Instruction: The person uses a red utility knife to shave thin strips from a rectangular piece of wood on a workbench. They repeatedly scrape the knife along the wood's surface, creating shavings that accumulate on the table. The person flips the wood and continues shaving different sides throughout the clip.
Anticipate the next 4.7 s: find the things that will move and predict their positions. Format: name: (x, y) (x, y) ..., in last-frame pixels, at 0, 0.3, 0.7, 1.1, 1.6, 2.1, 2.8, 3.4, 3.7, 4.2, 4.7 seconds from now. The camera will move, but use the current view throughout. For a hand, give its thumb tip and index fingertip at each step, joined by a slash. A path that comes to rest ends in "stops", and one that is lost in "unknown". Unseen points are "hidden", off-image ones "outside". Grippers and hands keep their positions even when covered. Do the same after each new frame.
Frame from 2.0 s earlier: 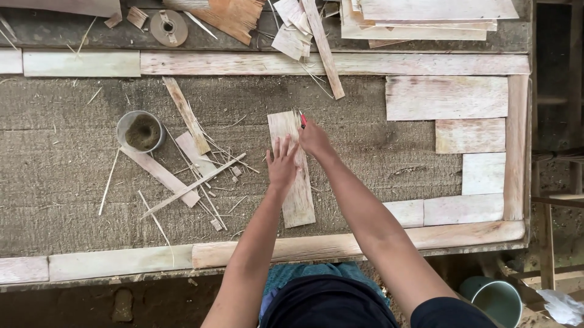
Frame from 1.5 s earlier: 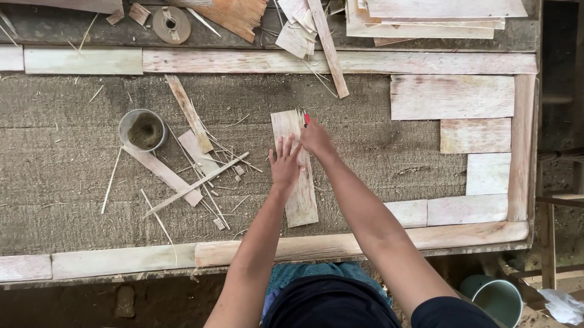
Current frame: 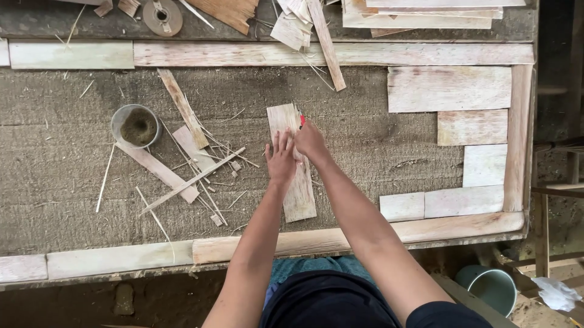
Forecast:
red utility knife: (303, 125) (304, 130) (305, 134) (305, 143) (307, 148) (306, 155) (308, 160) (309, 167) (309, 167) (311, 182) (312, 182)
left hand: (301, 164)/(297, 138) (298, 163)/(297, 138) (295, 163)/(296, 138) (294, 163)/(296, 137) (294, 162)/(297, 136) (296, 162)/(296, 135) (295, 170)/(298, 147) (297, 175)/(300, 154) (299, 180)/(300, 157) (299, 181)/(299, 157) (300, 188)/(302, 168)
right hand: (290, 136)/(300, 132) (288, 142)/(301, 141) (294, 147)/(303, 143) (296, 156)/(303, 151) (297, 159)/(302, 159) (296, 165)/(304, 163) (297, 171)/(304, 170) (298, 179)/(306, 178) (299, 180)/(307, 179) (301, 193)/(309, 190) (301, 194)/(311, 190)

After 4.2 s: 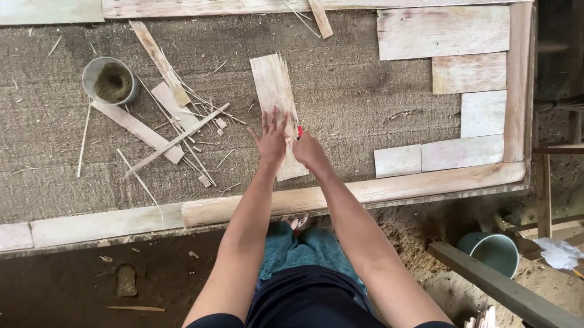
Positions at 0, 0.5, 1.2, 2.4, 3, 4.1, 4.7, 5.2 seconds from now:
red utility knife: (300, 134) (301, 134) (303, 144) (306, 160) (310, 171) (325, 177) (311, 139) (308, 136)
left hand: (289, 138)/(288, 112) (290, 145)/(292, 123) (294, 152)/(293, 130) (293, 154)/(292, 131) (294, 153)/(292, 130) (294, 152)/(292, 129) (291, 149)/(287, 134) (287, 122)/(262, 113)
right hand: (290, 144)/(298, 144) (290, 147)/(301, 145) (296, 152)/(304, 150) (299, 171)/(307, 167) (302, 181)/(310, 178) (314, 177)/(315, 182) (297, 147)/(304, 150) (294, 143)/(299, 141)

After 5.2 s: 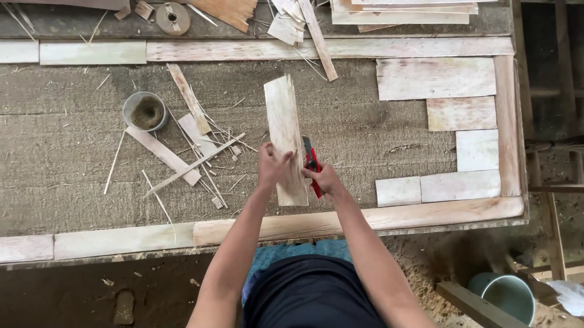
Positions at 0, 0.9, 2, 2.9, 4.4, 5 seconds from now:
red utility knife: (312, 165) (310, 166) (323, 148) (346, 152) (316, 148) (321, 131)
rectangular pale wood veneer piece: (287, 141) (281, 118) (285, 132) (245, 118) (295, 134) (290, 123)
long thin wood sliver: hidden hidden hidden (359, 138) (218, 116) (213, 121)
left hand: (293, 152)/(271, 144) (283, 126)/(268, 119) (293, 148)/(275, 128) (255, 124)/(236, 113) (236, 129)/(225, 122) (257, 142)/(254, 133)
right hand: (299, 171)/(304, 170) (299, 173)/(303, 173) (305, 150)/(309, 147) (332, 148)/(335, 150) (302, 153)/(311, 154) (308, 135)/(313, 140)

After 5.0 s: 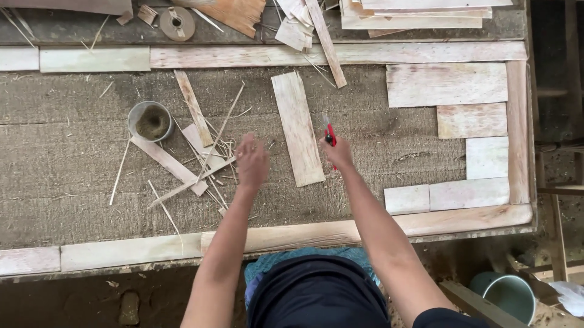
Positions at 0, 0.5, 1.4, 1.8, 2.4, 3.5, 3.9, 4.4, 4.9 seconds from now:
red utility knife: (330, 138) (325, 155) (326, 185) (330, 189) (327, 175) (333, 172) (331, 175) (345, 155) (337, 156)
left hand: (266, 151)/(263, 141) (313, 171)/(313, 151) (315, 171)/(310, 151) (314, 171)/(309, 150) (315, 172)/(311, 150) (291, 181)/(299, 167) (278, 160)/(284, 145) (295, 123)/(288, 126) (298, 137)/(283, 122)
right hand: (318, 142)/(322, 147) (317, 161)/(322, 162) (320, 193)/(325, 193) (324, 196)/(327, 197) (318, 183)/(325, 183) (318, 181)/(325, 180) (318, 179)/(322, 175) (324, 158)/(329, 154) (315, 158)/(326, 156)

